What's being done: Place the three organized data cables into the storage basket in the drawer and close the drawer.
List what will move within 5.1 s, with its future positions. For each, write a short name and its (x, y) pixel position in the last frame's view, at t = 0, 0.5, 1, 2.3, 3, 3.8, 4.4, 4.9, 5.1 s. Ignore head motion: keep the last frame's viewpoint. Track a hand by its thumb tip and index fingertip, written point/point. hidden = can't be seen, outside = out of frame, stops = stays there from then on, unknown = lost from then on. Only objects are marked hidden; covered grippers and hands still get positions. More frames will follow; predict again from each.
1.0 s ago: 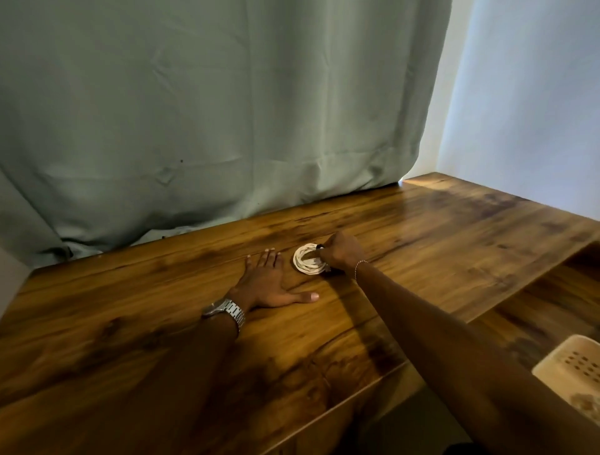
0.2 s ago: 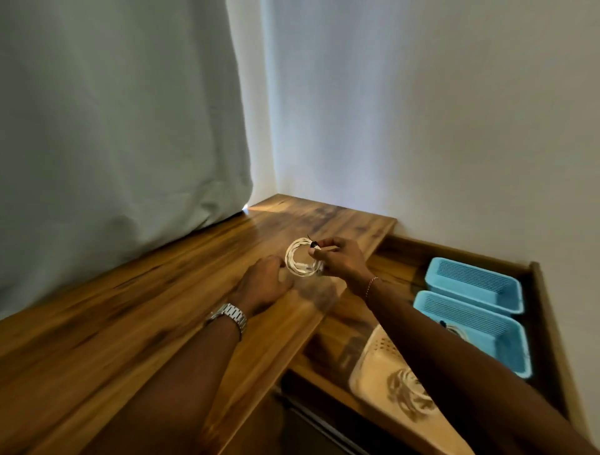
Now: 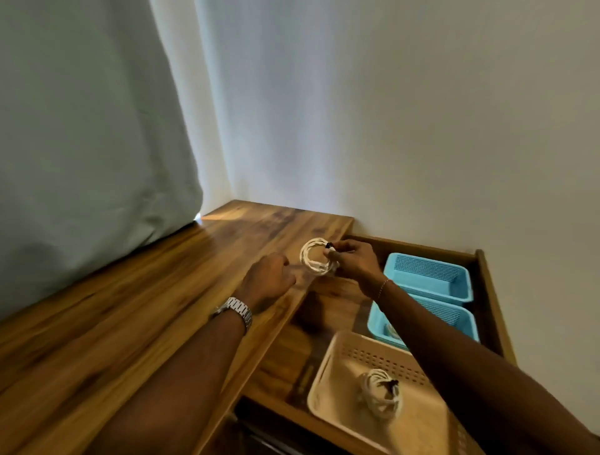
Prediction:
coiled white data cable: (318, 256) (431, 231) (411, 239) (495, 336) (495, 336) hidden hidden hidden hidden
wooden drawer: (380, 333) (380, 333) (380, 333) (407, 345) (372, 336) (343, 320) (314, 326) (304, 330) (302, 330)
left hand: (296, 274)/(287, 265) (353, 265)/(346, 245) (332, 254)/(338, 234) (415, 326)/(397, 307) (445, 388)/(439, 355) (350, 338)/(316, 275) (316, 323)/(283, 291) (300, 330)/(264, 283) (298, 328)/(265, 284)
right hand: (323, 254)/(329, 251) (423, 262)/(430, 266) (412, 280)/(429, 286) (490, 336)/(489, 340) (429, 303)/(433, 315) (366, 317)/(366, 277) (329, 301)/(305, 265) (309, 316)/(288, 270) (308, 316)/(288, 270)

